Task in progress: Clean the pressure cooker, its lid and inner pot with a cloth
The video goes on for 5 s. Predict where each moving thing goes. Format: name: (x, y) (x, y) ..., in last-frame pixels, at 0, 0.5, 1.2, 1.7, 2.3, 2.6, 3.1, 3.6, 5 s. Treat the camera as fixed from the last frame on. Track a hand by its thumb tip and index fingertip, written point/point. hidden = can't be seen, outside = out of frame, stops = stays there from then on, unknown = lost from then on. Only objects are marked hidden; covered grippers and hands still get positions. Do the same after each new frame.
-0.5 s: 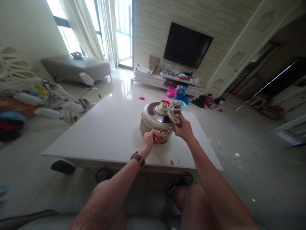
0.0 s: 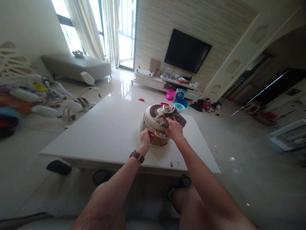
brown patterned cloth: (171, 116) (183, 111) (172, 111) (178, 123) (168, 145) (176, 140) (171, 143) (161, 147) (166, 144)
left hand: (150, 129)/(153, 133) (149, 129)/(151, 131) (146, 130)/(148, 131) (147, 131)/(149, 132) (157, 130)/(151, 132) stops
right hand: (167, 126)/(164, 118) (181, 112)/(181, 109) (171, 119)/(170, 112) (173, 136)/(174, 127) (167, 142)/(166, 142) (172, 138)/(172, 138) (170, 140)/(170, 139) (165, 142)/(165, 141) (168, 141)/(169, 140)

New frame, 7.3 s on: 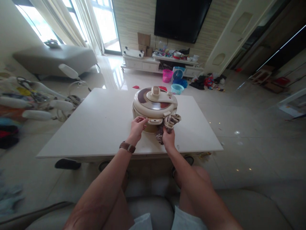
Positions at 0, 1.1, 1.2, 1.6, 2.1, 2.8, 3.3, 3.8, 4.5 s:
cream and brown pressure cooker: (154, 109) (154, 109) (154, 109) (155, 109) (151, 110) (143, 112) (142, 114) (141, 120) (148, 110)
brown patterned cloth: (169, 125) (178, 122) (180, 121) (180, 119) (178, 120) (174, 121) stops
left hand: (150, 119)/(145, 121) (150, 119)/(148, 123) (152, 119)/(152, 125) (160, 123)/(159, 124) (135, 120)/(140, 123) (145, 128)/(149, 128) (144, 129)/(147, 130) (130, 135)/(123, 128) (137, 119)/(133, 111)
right hand: (164, 126)/(166, 124) (180, 119)/(181, 117) (182, 118)/(183, 117) (180, 117)/(180, 116) (179, 117)/(180, 116) (175, 117)/(175, 117) (174, 117)/(174, 116) (172, 118)/(173, 116) (172, 119)/(173, 118)

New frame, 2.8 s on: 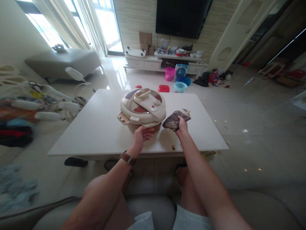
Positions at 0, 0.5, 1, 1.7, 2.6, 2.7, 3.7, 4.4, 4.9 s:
cream and brown pressure cooker: (143, 112) (141, 113) (140, 120) (147, 110) (150, 106) stops
brown patterned cloth: (176, 119) (176, 120) (175, 120) (175, 121) (152, 129) (149, 130) (134, 101) (145, 128) (132, 119)
left hand: (146, 127)/(150, 128) (145, 128)/(148, 129) (131, 134)/(124, 128) (138, 118)/(134, 111) unknown

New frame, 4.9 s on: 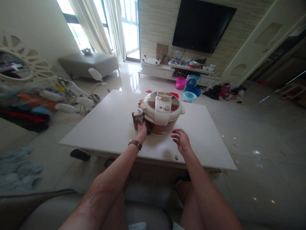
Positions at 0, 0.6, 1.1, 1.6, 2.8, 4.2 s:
brown patterned cloth: (140, 122) (155, 134) (151, 131) (139, 115) (154, 133) (150, 131)
left hand: (145, 120)/(145, 119) (158, 131)/(158, 130) (150, 126)/(155, 123) (140, 115)/(141, 112) (160, 131)/(159, 130) (150, 128)/(149, 126)

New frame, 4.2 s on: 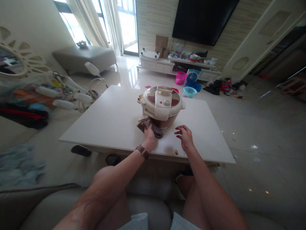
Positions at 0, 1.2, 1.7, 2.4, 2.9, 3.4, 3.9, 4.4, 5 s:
brown patterned cloth: (150, 127) (165, 146) (192, 132) (169, 96) (171, 122) (165, 130) (177, 122) (176, 122) (165, 128)
right hand: (178, 128)/(178, 128) (172, 144)/(169, 133) (193, 127)/(194, 123) (176, 104)/(171, 98) (166, 126)/(169, 123) (166, 127)/(168, 125) (175, 121)/(177, 119) (174, 121)/(177, 119) (165, 125)/(167, 123)

